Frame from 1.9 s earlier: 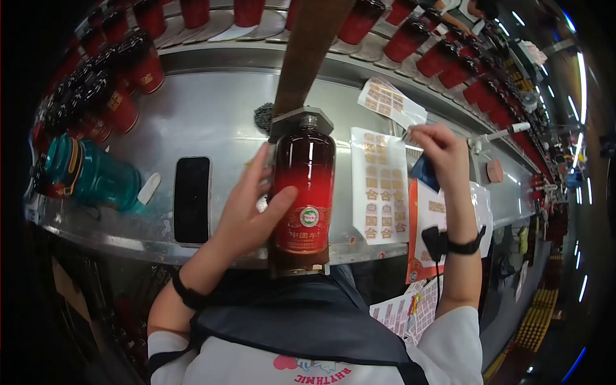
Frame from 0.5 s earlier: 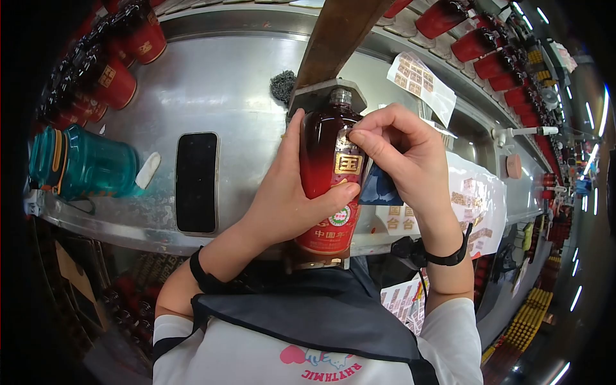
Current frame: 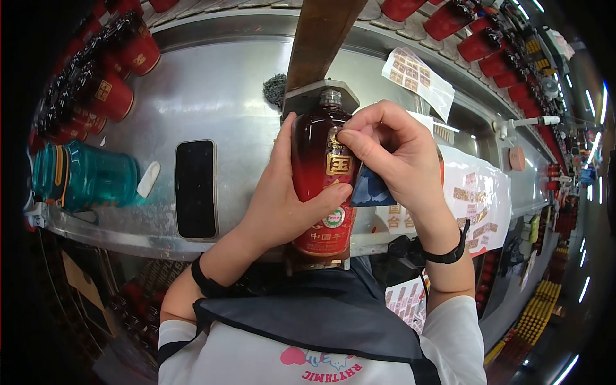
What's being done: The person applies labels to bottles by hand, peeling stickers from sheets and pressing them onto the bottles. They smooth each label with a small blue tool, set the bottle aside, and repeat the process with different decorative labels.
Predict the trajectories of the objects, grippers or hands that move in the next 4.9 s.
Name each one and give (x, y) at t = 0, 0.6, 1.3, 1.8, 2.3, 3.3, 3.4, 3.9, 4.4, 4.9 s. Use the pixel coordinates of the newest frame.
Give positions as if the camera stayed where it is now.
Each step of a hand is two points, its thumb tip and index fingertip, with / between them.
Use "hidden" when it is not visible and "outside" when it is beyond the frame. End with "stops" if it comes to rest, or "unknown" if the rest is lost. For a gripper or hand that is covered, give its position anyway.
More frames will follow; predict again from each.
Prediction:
small blue scraper: (371, 188) (392, 174) (383, 190) (383, 186) (382, 203) (377, 235) stops
left hand: (345, 190)/(295, 116) (327, 158)/(291, 109) (333, 126)/(327, 103) (332, 120)/(329, 103) (333, 149)/(318, 108) (338, 182)/(299, 119) (337, 182)/(298, 120) (329, 171)/(299, 120) (336, 178)/(303, 123) (340, 188)/(298, 122)
right hand: (345, 139)/(349, 133) (373, 120)/(378, 94) (356, 138)/(356, 108) (360, 133)/(355, 107) (355, 155)/(353, 120) (347, 201)/(362, 140) (348, 202)/(362, 140) (354, 186)/(360, 140) (349, 189)/(359, 139) (348, 189)/(360, 139)

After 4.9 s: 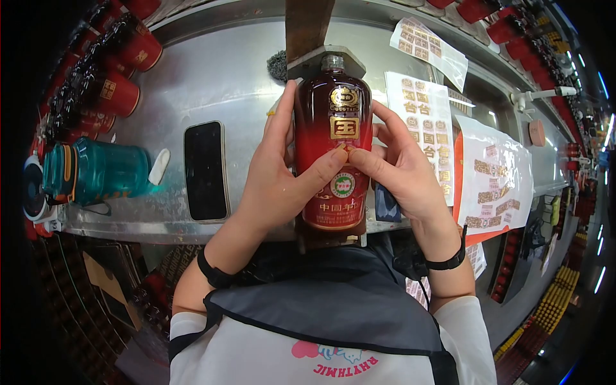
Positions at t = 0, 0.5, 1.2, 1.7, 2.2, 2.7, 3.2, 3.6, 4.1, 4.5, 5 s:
red and black glass bottle: (334, 145) (334, 144) (333, 144) (333, 143) (328, 142) (323, 142) (323, 140) stops
small blue scraper: (387, 203) (392, 178) (391, 162) (413, 118) (368, 69) (355, 198) (342, 179) (347, 182) (371, 161) (351, 184) (348, 165)
left hand: (340, 154)/(294, 89) (336, 129)/(300, 79) (333, 97)/(318, 70) (327, 103)/(312, 78) (337, 109)/(315, 75) (324, 248)/(289, 120) (322, 225)/(290, 121) (316, 222)/(290, 121) (323, 224)/(288, 119) stops
right hand: (350, 155)/(364, 104) (356, 118)/(363, 86) (352, 98)/(350, 80) (411, 61)/(382, 78) (366, 79)/(364, 59) (355, 202)/(339, 180) (371, 194)/(338, 171) (371, 197)/(342, 169) (394, 181)/(366, 143) (382, 198)/(348, 171) (380, 179)/(350, 148)

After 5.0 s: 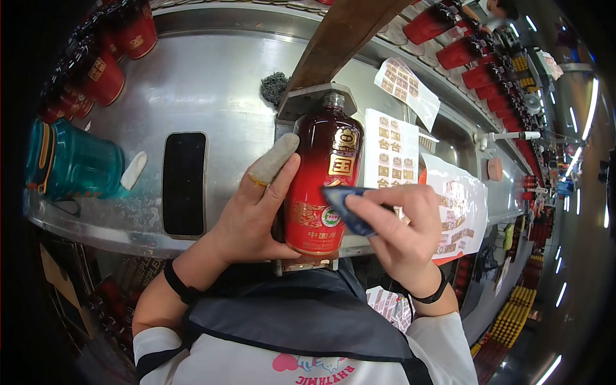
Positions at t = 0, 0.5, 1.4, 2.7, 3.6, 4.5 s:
small blue scraper: (350, 207) (342, 212) (357, 180) (354, 165) (353, 179) (398, 166)
right hand: (373, 220)/(359, 195) (365, 225)/(349, 202) (372, 196)/(364, 170) (384, 169)/(372, 142) (369, 192)/(362, 167) (390, 167)/(392, 158)

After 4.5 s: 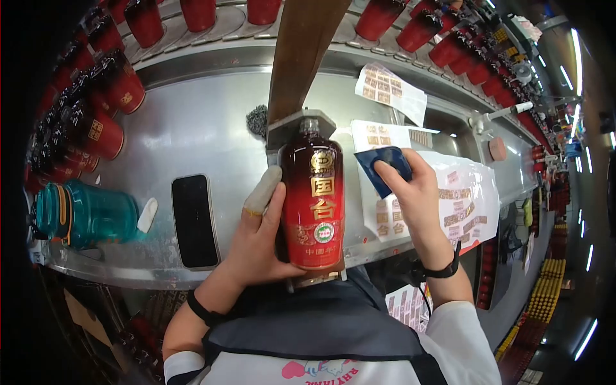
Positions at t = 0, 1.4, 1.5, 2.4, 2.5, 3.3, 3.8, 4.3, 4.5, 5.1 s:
small blue scraper: (383, 167) (339, 193) (375, 147) (384, 129) (381, 141) (332, 159) (318, 250) (397, 159) (443, 165) (492, 207)
right hand: (375, 170)/(377, 161) (336, 209)/(338, 182) (364, 160)/(371, 145) (378, 133)/(385, 119) (377, 148)/(385, 129) (354, 180)/(341, 158) (343, 256)/(329, 243) (391, 166)/(395, 147) (449, 160)/(452, 134) (505, 177)/(489, 193)

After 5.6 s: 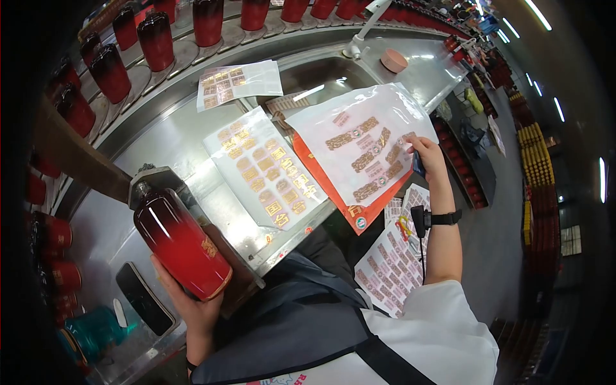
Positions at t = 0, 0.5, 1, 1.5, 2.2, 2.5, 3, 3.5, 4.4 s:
small blue scraper: (418, 165) (417, 165) (300, 91) (257, 73) (279, 63) (320, 99) (296, 100) (254, 182) (240, 205)
square gold label: hidden hidden hidden (237, 72) (264, 54) (300, 98) (272, 85) (210, 162) (196, 187)
left hand: (220, 278)/(154, 255) (223, 280)/(154, 256) (232, 293)/(153, 258) (234, 304)/(154, 258) (230, 298)/(154, 256) (226, 297)/(154, 255) (185, 286)/(135, 246) (174, 253)/(137, 225) (162, 241)/(138, 218)
right hand: (412, 136)/(406, 142) (411, 142)/(409, 144) (273, 74)/(276, 76) (235, 74)/(240, 67) (264, 50)/(264, 50) (303, 98)/(305, 94) (276, 87)/(276, 83) (217, 161)/(216, 154) (200, 186)/(198, 177)

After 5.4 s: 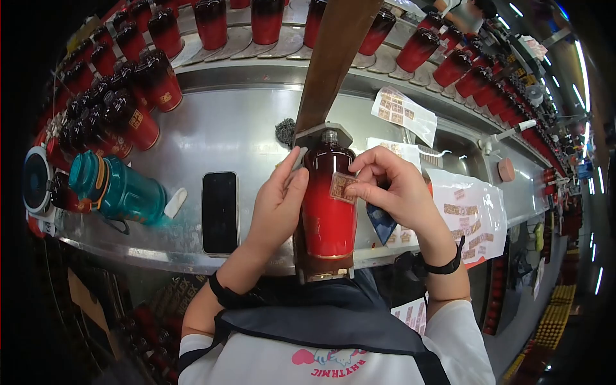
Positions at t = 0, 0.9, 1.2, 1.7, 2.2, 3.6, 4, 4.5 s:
small blue scraper: (381, 223) (370, 228) (370, 227) (371, 227) (369, 225) (355, 226) (373, 221) (365, 222)
left hand: (304, 172)/(299, 151) (330, 183)/(307, 151) (329, 179)/(308, 150) (327, 181)/(307, 152) (318, 175)/(306, 151) unknown
right hand: (351, 189)/(355, 172) (346, 191)/(353, 157) (347, 186)/(352, 156) (348, 186)/(351, 157) (348, 181)/(350, 156) (356, 219)/(364, 206) (369, 193)/(367, 191) (344, 188)/(353, 172)

